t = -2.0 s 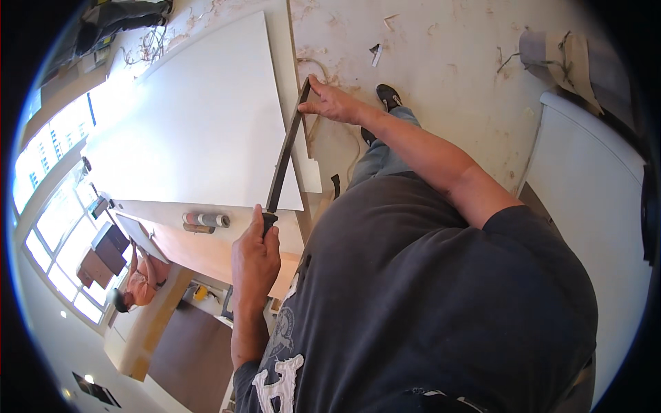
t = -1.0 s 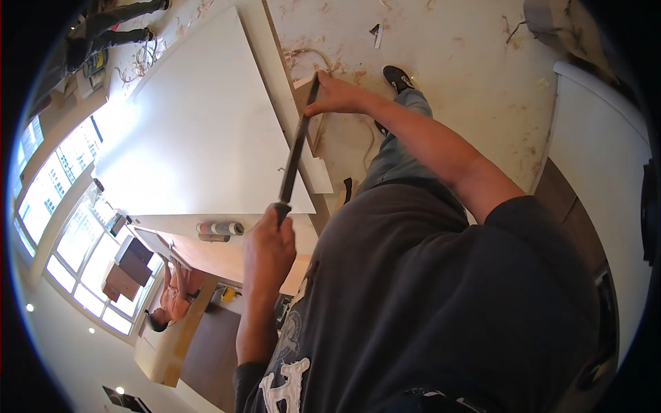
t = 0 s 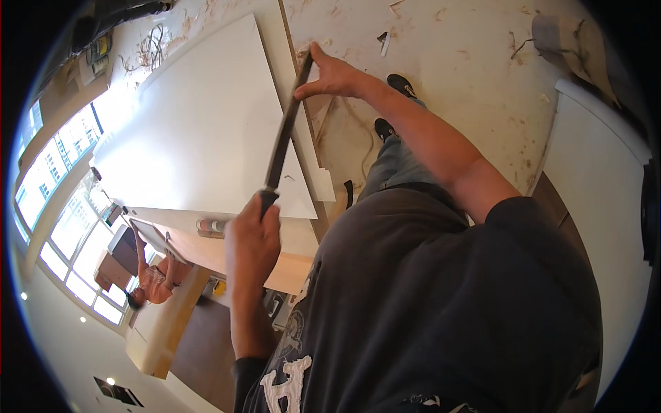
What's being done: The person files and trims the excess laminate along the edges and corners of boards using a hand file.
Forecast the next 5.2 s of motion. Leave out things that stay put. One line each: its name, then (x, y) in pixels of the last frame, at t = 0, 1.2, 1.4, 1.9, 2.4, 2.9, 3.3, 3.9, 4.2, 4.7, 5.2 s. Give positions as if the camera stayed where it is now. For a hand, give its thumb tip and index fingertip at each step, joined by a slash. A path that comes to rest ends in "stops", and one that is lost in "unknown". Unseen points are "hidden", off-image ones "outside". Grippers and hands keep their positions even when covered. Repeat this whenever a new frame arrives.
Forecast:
flat metal hand file with black and yellow handle: (281, 147) (316, 170) (316, 191) (310, 196) (323, 169) (321, 197) (303, 205) (316, 213) (321, 204) (326, 191) (324, 176)
small white laminate offcut: (326, 186) (326, 186) (326, 186) (326, 186) (326, 186) (326, 186) (326, 186) (330, 179) (331, 182) (335, 178) (332, 174)
left hand: (276, 205)/(273, 202) (308, 214)/(304, 212) (305, 240)/(301, 236) (307, 241)/(303, 239) (317, 213)/(312, 206) (327, 229)/(323, 223) (310, 225)/(312, 227) (319, 229)/(315, 227) (322, 220)/(315, 218) (329, 205)/(323, 205) (328, 192)/(321, 192)
right hand: (298, 101)/(318, 49) (335, 128)/(348, 84) (325, 152)/(341, 101) (319, 146)/(334, 95) (334, 118)/(346, 79) (314, 143)/(322, 91) (347, 169)/(349, 166) (329, 170)/(330, 171) (329, 164)/(323, 168) (327, 155)/(321, 159) (328, 153)/(318, 158)

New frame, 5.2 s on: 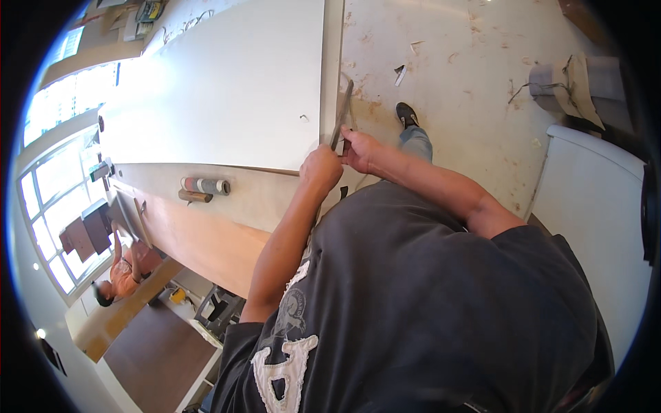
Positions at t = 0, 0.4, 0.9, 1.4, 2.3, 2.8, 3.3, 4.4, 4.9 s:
flat metal hand file with black and yellow handle: (335, 139) (335, 150) (335, 151) (319, 161) (329, 149) (332, 154) (323, 163) (332, 164) (327, 152)
small white laminate offcut: (341, 146) (342, 145) (348, 144) (389, 62) stops
left hand: (336, 155)/(327, 158) (334, 170)/(326, 172) (333, 169)/(325, 173) (318, 184)/(315, 192) (326, 156)/(318, 160) (327, 163)/(318, 167) (322, 171)/(312, 178) (325, 179)/(317, 186) (326, 160)/(317, 165)
right hand: (343, 124)/(331, 129) (342, 124)/(327, 131) (346, 126)/(334, 135) (371, 80)/(389, 66) (336, 124)/(352, 97) (340, 129)/(350, 99) (336, 137)/(349, 109) unknown

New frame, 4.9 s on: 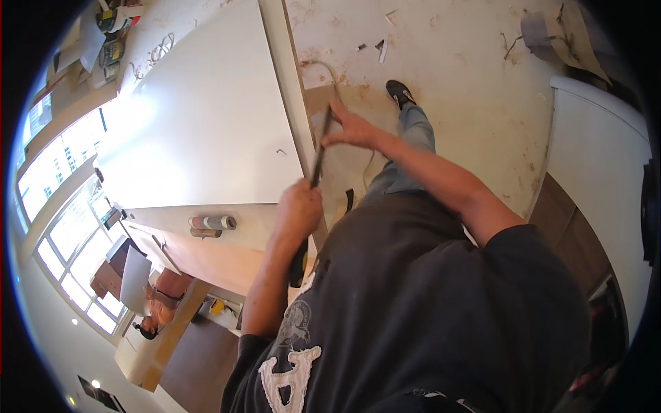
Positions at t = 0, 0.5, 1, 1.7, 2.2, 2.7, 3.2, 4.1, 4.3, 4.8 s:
flat metal hand file with black and yellow handle: (315, 176) (299, 141) (282, 158) (276, 196) (277, 200) (281, 202) (284, 196) (273, 192) (290, 149) (304, 88)
large white laminated board: (198, 124) (198, 124) (198, 124) (210, 126) (218, 127) (218, 126) (215, 124) (186, 132) stops
left hand: (314, 189)/(307, 194) (299, 149)/(294, 162) (299, 201)/(297, 207) (295, 193)/(297, 195) (289, 190)/(292, 195) (290, 193)/(298, 200) (290, 186)/(304, 194) (295, 209)/(287, 203) (305, 176)/(298, 162) (303, 94)/(305, 108)
right hand: (320, 144)/(328, 97) (309, 105)/(318, 62) (287, 15)/(291, 3) (245, 22)/(247, 7) (250, 21)/(259, 7) outside (292, 21)/(298, 37) (291, 46)/(304, 62) (294, 38)/(309, 48) (307, 48)/(311, 10)

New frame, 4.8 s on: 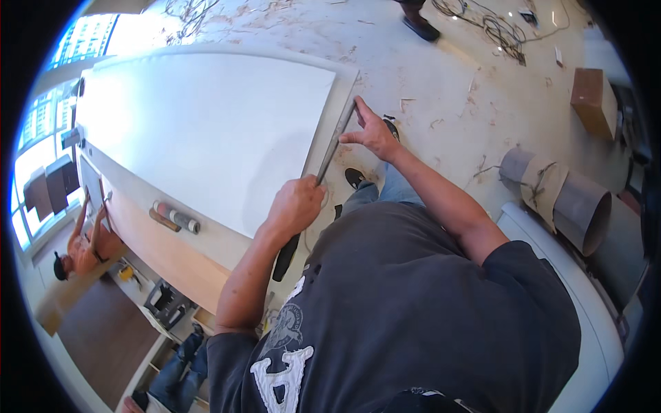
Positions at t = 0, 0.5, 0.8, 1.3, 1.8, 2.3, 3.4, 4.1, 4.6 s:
flat metal hand file with black and yellow handle: (321, 173) (318, 127) (320, 127) (323, 132) (302, 150) (302, 150) (314, 147) (318, 150) (307, 160)
left hand: (323, 187)/(316, 193) (318, 129)/(307, 148) (320, 129)/(313, 142) (323, 134)/(309, 146) (301, 155)/(288, 166) (306, 153)/(292, 167) (319, 149)/(305, 160) (316, 157)/(303, 165) (308, 166)/(295, 174)
right hand: (341, 139)/(360, 97) (338, 105)/(362, 75) (341, 103)/(361, 74) (340, 114)/(361, 82) (324, 131)/(351, 94) (325, 133)/(349, 93) (336, 115)/(347, 95) (334, 124)/(351, 101) (330, 132)/(346, 107)

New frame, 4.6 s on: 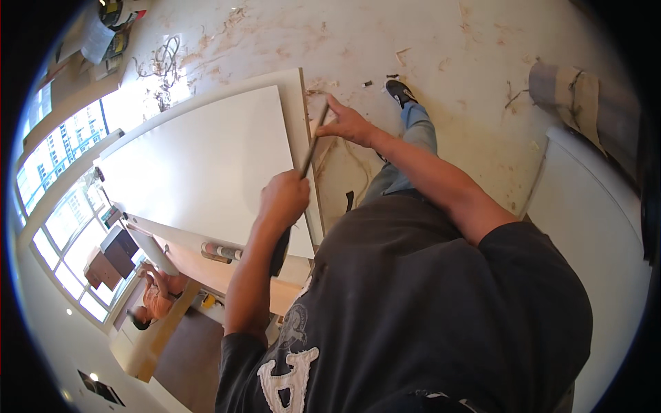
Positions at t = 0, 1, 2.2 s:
flat metal hand file with black and yellow handle: (304, 170) (305, 182) (316, 194)
left hand: (301, 180)/(295, 190) (303, 191)/(296, 202) (314, 206)/(310, 214)
right hand: (315, 132)/(328, 95) (316, 142)/(327, 103) (326, 162)/(332, 124)

